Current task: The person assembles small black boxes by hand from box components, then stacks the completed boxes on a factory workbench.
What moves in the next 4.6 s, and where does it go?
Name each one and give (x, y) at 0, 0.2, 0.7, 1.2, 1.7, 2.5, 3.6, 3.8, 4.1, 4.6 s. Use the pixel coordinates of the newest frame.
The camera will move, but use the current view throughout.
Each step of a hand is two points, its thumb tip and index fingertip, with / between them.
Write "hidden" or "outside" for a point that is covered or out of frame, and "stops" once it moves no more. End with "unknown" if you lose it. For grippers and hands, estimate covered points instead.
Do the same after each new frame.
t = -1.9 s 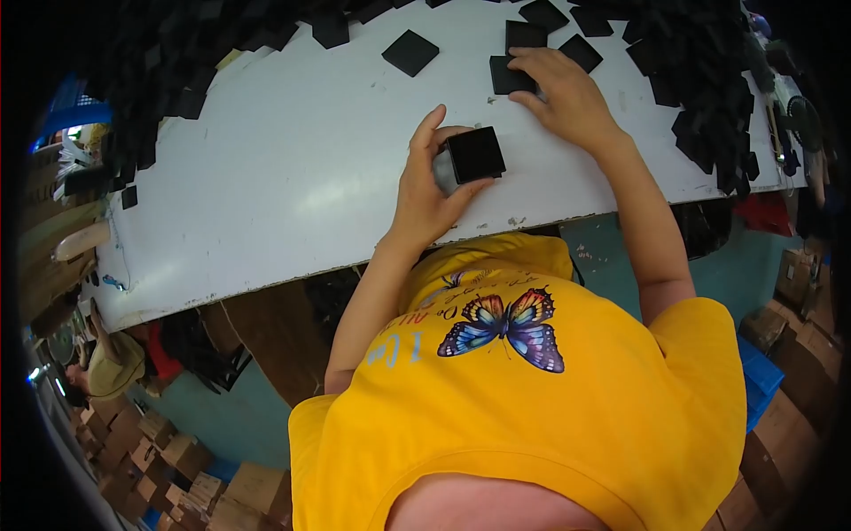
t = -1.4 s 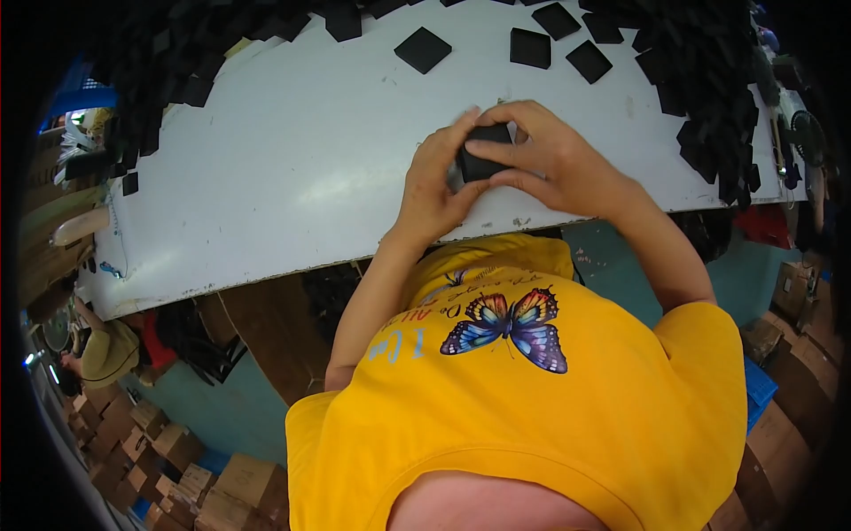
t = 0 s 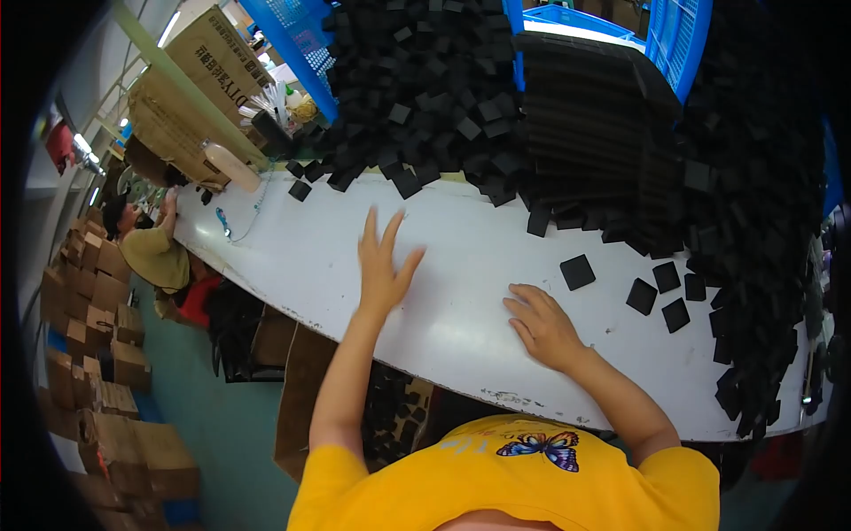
small black box base: hidden hidden (465, 224) (473, 259) stops
small black box base: hidden hidden (478, 208) (503, 226) (486, 224) stops
bunch of black foam strips: hidden hidden hidden hidden (680, 98) (728, 210) (606, 306) (606, 308) (571, 298) (567, 294)
left hand: (420, 253)/(400, 214) (466, 153)/(454, 117) (457, 231)/(467, 212) (537, 203)/(545, 190) (640, 78)/(641, 68) (677, 156)/(646, 81) (609, 285)/(591, 267) (602, 288)/(588, 270) (557, 264)/(544, 255) (551, 266)/(548, 259)
right hand: (515, 326)/(510, 304) (519, 315)/(523, 295) (522, 319)/(522, 302) (653, 124)/(693, 86) (654, 126)/(655, 91) (726, 202)/(732, 182) (626, 293)/(612, 272) (635, 295)/(613, 275) (592, 328)/(604, 299) (549, 328)/(556, 311)

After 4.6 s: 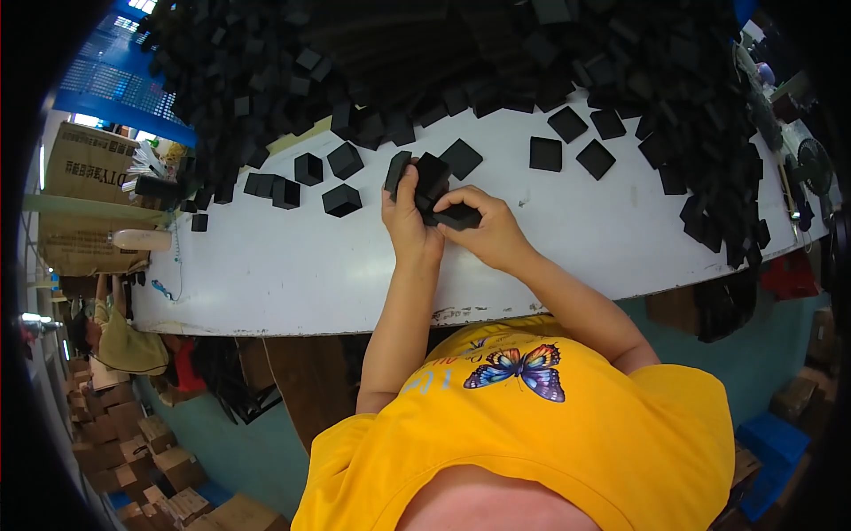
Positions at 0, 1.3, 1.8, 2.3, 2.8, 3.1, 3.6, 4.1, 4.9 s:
bunch of black foam strips: (429, 189) (428, 165) hidden hidden hidden hidden hidden hidden hidden
long black foam strip: hidden outside (399, 126) (399, 145) (398, 130) hidden hidden hidden hidden
bunch of black foam squares: hidden hidden hidden hidden hidden hidden (491, 6) (503, 21) (548, 60)
left hand: (409, 168)/(408, 162) (354, 68)/(332, 56) (410, 122)/(410, 119) (386, 133)/(387, 126) (416, 138)/(403, 131) (399, 93)/(384, 65) (454, 10)/outside (452, 24)/outside (456, 22)/outside
right hand: (441, 230)/(439, 210) (434, 19)/(411, 1) (459, 149)/(460, 140) (460, 183)/(461, 147) (459, 143)/(462, 122) (503, 62)/(539, 32) (471, 41)/(464, 7) (492, 45)/(489, 26) (540, 79)/(546, 38)

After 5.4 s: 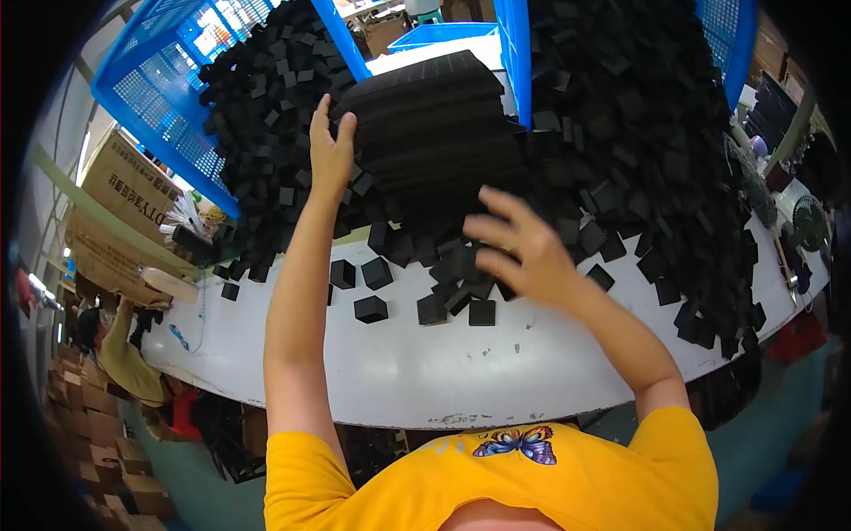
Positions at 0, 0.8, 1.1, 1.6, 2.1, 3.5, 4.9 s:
stack of black foam sheets: (432, 133) (429, 127) (433, 127) (434, 120) (424, 109) (448, 137) (470, 159)
bunch of black foam squares: hidden hidden hidden hidden hidden (504, 133) (519, 278)
left hand: (350, 112)/(325, 95) (359, 92)/(352, 87) (359, 95)/(347, 89) (365, 91)/(365, 93) (351, 84)/(344, 88) (487, 100)/(491, 82) (443, 246)/(442, 233)
right hand: (483, 256)/(474, 223) (478, 66)/(484, 59) (484, 65)/(494, 67) (475, 62)/(496, 65) (477, 60)/(495, 56) (487, 122)/(492, 120) (509, 285)/(500, 252)

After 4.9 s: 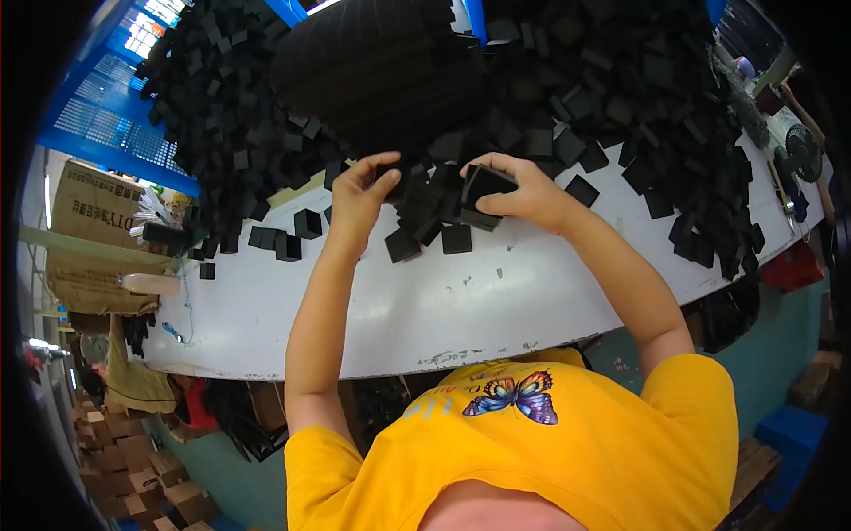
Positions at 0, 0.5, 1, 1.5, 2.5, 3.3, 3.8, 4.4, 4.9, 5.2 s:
bunch of black foam squares: hidden hidden (460, 50) (475, 82) hidden hidden hidden hidden hidden hidden
bunch of black foam squares: hidden hidden hidden hidden (438, 42) (467, 70) (468, 233) hidden hidden hidden
left hand: (399, 173)/(397, 160) (388, 38)/(382, 5) (418, 23)/outside unknown
right hand: (475, 204)/(462, 170) (463, 62)/(493, 58) (434, 66)/(455, 76) (470, 79)/(480, 74) (401, 17)/(417, 40) (484, 57)/(482, 44) (422, 77)/(455, 74) (440, 84)/(450, 77) (427, 122)/(453, 100) (451, 131)/(446, 111)

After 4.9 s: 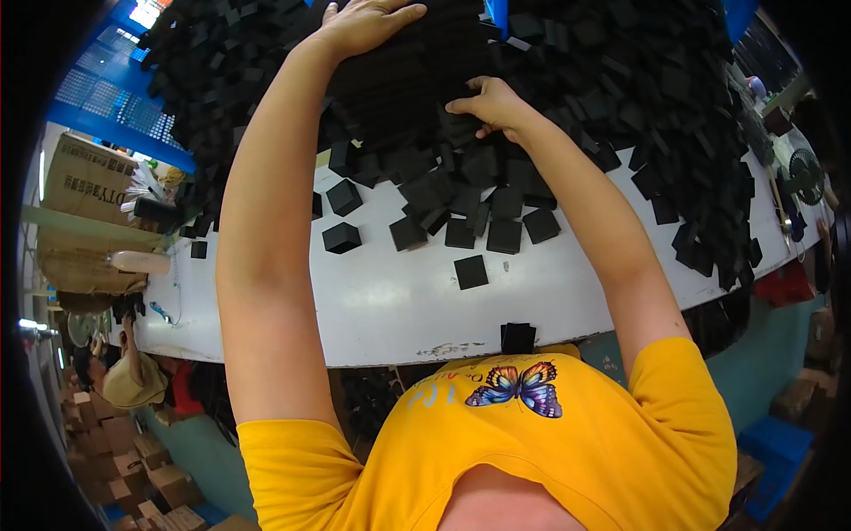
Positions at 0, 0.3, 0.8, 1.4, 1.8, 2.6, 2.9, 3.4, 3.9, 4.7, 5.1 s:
stack of black foam sheets: (399, 66) (399, 66) (399, 66) (399, 66) (399, 66) (399, 66) (399, 66) (394, 43) (400, 43) (402, 54) (399, 44)
bunch of black foam squares: hidden hidden (468, 37) (419, 63) hidden hidden hidden hidden hidden hidden hidden
right hand: (445, 108)/(470, 88) (469, 119)/(465, 98) (450, 40)/(476, 23) (413, 54)/(427, 41) (451, 76)/(478, 43) (482, 94)/(476, 64) (441, 131)/(431, 106) (437, 97)/(429, 79) (342, 47)/(364, 18) (459, 87)/(468, 49) (387, 121)/(379, 75)

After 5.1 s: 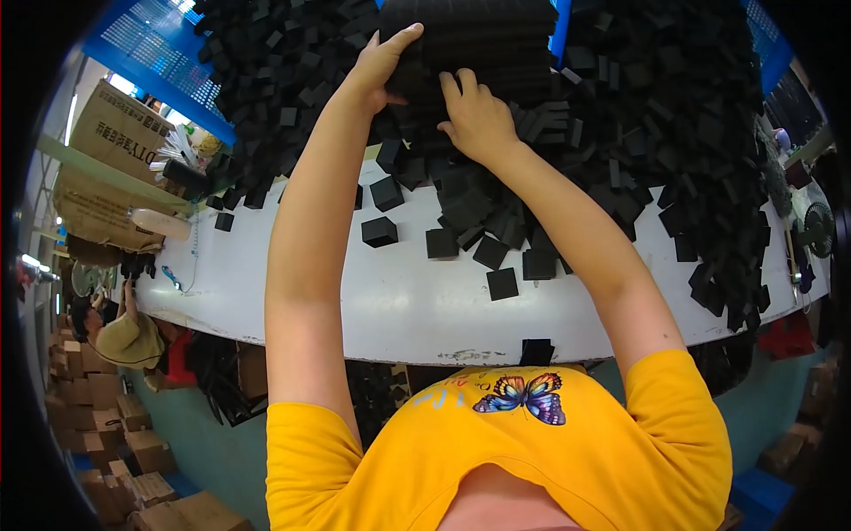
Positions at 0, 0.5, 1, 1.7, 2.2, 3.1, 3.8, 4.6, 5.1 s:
black foam pieces: hidden hidden hidden hidden hidden (453, 152) (406, 128) hidden hidden
left hand: (425, 29)/(405, 34) (426, 34)/(400, 33) (430, 46)/(402, 35) (447, 104)/(397, 70) (396, 132)/(383, 101) (460, 173)/(455, 110) (416, 140)/(409, 107) (411, 180)/(399, 145) (417, 168)/(424, 134)
right hand: (444, 126)/(446, 82) (453, 115)/(457, 103) (455, 96)/(452, 60) (455, 55)/(426, 18) (450, 67)/(424, 26) (469, 157)/(451, 131) (482, 134)/(476, 108) (447, 150)/(441, 138) (443, 155)/(438, 145)

